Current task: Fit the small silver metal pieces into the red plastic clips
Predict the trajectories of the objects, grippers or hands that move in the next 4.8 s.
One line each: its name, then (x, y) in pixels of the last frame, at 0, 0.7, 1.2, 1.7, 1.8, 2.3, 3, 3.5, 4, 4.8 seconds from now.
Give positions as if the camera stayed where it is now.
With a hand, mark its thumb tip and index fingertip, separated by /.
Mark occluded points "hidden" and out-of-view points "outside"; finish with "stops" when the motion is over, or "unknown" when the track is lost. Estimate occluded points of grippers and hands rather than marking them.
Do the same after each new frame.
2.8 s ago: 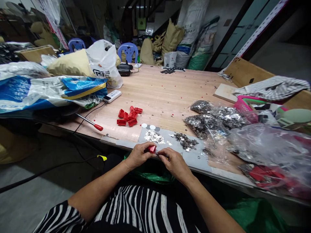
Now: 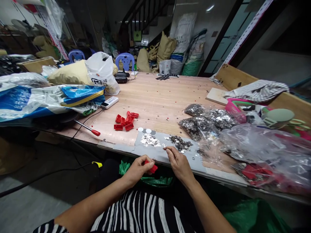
red plastic clip: (129, 127) (130, 125) (132, 128) (144, 145) (146, 147) (152, 156) (147, 153) (148, 158) stops
small yellow-handled screwdriver: (166, 149) (166, 144) (170, 147) (165, 149) (165, 149) (161, 151) (166, 154) (161, 158) (160, 156) (166, 153)
small dark metal piece: hidden hidden hidden (157, 146) (157, 146) (153, 149) (157, 153) (155, 158) (154, 156) hidden
left hand: (154, 163)/(152, 166) (131, 130)/(131, 124) (134, 132)/(133, 126) (146, 150)/(146, 141) (148, 152)/(148, 143) (149, 151)/(148, 153) (151, 157)/(148, 144) (153, 161)/(154, 153) stops
right hand: (166, 150)/(163, 149) (165, 144)/(164, 143) (165, 145)/(166, 145) (158, 148)/(158, 147) (158, 148)/(157, 147) (156, 151)/(155, 151) (160, 154)/(159, 154) (159, 158)/(155, 158) (157, 156)/(154, 156) (159, 152)/(160, 153)

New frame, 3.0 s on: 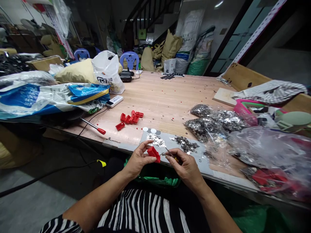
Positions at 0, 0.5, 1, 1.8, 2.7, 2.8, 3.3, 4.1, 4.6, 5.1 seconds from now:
red plastic clip: (154, 154) (155, 159) (155, 159) (156, 159) (157, 168) (157, 169) (151, 157) (145, 150) stops
small yellow-handled screwdriver: (173, 155) (167, 160) (166, 157) (173, 154) (168, 160) (169, 162) (170, 155) (163, 144) (163, 144) (159, 143)
left hand: (157, 159)/(154, 144) (159, 162)/(160, 154) (159, 161)/(159, 154) (159, 162)/(160, 155) (161, 171)/(163, 164) (162, 172)/(163, 166) (155, 163)/(152, 155) (150, 155)/(147, 148) stops
right hand: (166, 156)/(165, 155) (165, 160)/(161, 159) (163, 158)/(160, 157) (165, 154)/(166, 155) (163, 164)/(166, 162) (164, 166)/(166, 164) (163, 155)/(163, 155) (160, 145)/(160, 145) (160, 144)/(160, 145) (156, 143)/(155, 142)

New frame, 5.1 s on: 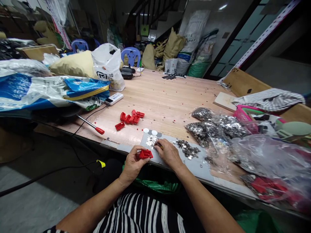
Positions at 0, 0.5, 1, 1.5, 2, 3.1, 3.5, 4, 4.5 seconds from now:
red plastic clip: (145, 154) (145, 152) (150, 153) (153, 155) (155, 157) (155, 158) (153, 154) stops
small yellow-handled screwdriver: (159, 146) (162, 142) (163, 152) (164, 158) (167, 159) (167, 163) (168, 161) (161, 161) (158, 159)
small silver metal piece: hidden hidden (156, 154) (159, 159) (162, 161) (162, 162) hidden hidden hidden
left hand: (150, 158)/(146, 150) (149, 155)/(144, 144) (151, 151)/(150, 142) (156, 154)/(155, 145) (158, 160)/(158, 147) (158, 161)/(158, 149) (158, 162)/(158, 151) (157, 161)/(161, 150) (155, 159)/(159, 152)
right hand: (157, 146)/(156, 145) (159, 147)/(158, 144) (156, 153)/(157, 155) (161, 158)/(160, 160) (162, 164)/(161, 157) (162, 165)/(160, 162) (166, 162)/(161, 157) (163, 162)/(159, 160) (161, 160)/(158, 160)

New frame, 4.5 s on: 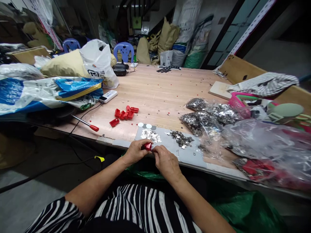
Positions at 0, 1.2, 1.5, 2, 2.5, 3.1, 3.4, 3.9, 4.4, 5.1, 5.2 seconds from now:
red plastic clip: (148, 147) (150, 153) (147, 163) hidden hidden hidden hidden hidden hidden hidden hidden
red plastic clip: (114, 122) (114, 122) (114, 122) (114, 122) (118, 122) (143, 145) (144, 146) (147, 148) (146, 151) (148, 155) (149, 156)
small yellow-handled screwdriver: (153, 151) (160, 155) (164, 146) (170, 133) (168, 142) (168, 141) (168, 141) (164, 148) (163, 147) (160, 153) (160, 153)
small dark metal piece: hidden hidden hidden hidden hidden (164, 142) (165, 141) (155, 147) (153, 147) (153, 152) (153, 153)
left hand: (150, 151)/(154, 144) (148, 147)/(148, 150) (153, 166)/(152, 166) (141, 146)/(144, 142) (120, 124)/(119, 118) (143, 140)/(145, 138) (149, 151)/(146, 139) (151, 153)/(149, 143) (145, 141)/(151, 143) (148, 145)/(151, 152) (148, 145)/(151, 152)
right hand: (156, 151)/(153, 152) (157, 156)/(152, 151) (166, 147)/(161, 146) (170, 133)/(170, 133) (168, 142)/(166, 141) (168, 141)/(166, 141) (169, 141)/(167, 141) (158, 147)/(157, 148) (157, 147)/(156, 147) (156, 153)/(153, 155) (155, 153)/(153, 155)

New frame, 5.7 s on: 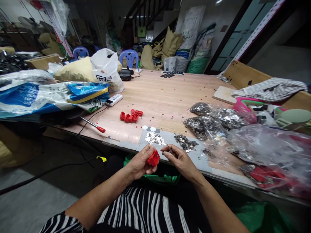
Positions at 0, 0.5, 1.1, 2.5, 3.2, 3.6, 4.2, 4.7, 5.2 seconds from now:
red plastic clip: (154, 159) (156, 164) (159, 158) (150, 150) (156, 152) (157, 154) (157, 152) (154, 150) (154, 150)
small yellow-handled screwdriver: (170, 151) (167, 157) (172, 157) (168, 143) (170, 150) (169, 151) (169, 149) (164, 155) (161, 157)
left hand: (153, 147)/(155, 152) (159, 151)/(160, 157) (163, 163)/(165, 155) (154, 155)/(153, 148) (160, 155)/(160, 148) (160, 157)/(162, 149) (160, 157)/(161, 146) (155, 155)/(160, 144) (155, 155)/(160, 147)
right hand: (163, 152)/(161, 153) (159, 159)/(164, 159) (164, 157)/(166, 155) (167, 145)/(166, 144) (163, 148)/(164, 148) (163, 150)/(163, 151) (164, 150)/(164, 150) (163, 156)/(160, 154) (163, 158)/(159, 157)

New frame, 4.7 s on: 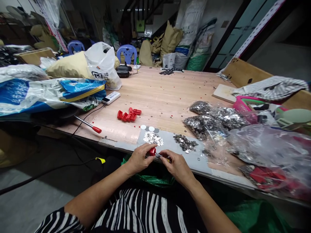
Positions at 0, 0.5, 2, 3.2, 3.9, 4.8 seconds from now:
small yellow-handled screwdriver: (163, 156) (159, 158) (162, 157) (191, 150) (192, 149) (195, 153)
left hand: (154, 156)/(159, 145) (153, 156)/(159, 147) (150, 151)/(151, 151) (137, 126)/(136, 120) (136, 126)/(133, 119) (132, 128)/(131, 124)
right hand: (162, 157)/(158, 155) (162, 159)/(158, 158) (160, 159)/(154, 152) (189, 149)/(188, 149) (188, 149)/(188, 150) (190, 151)/(188, 153)

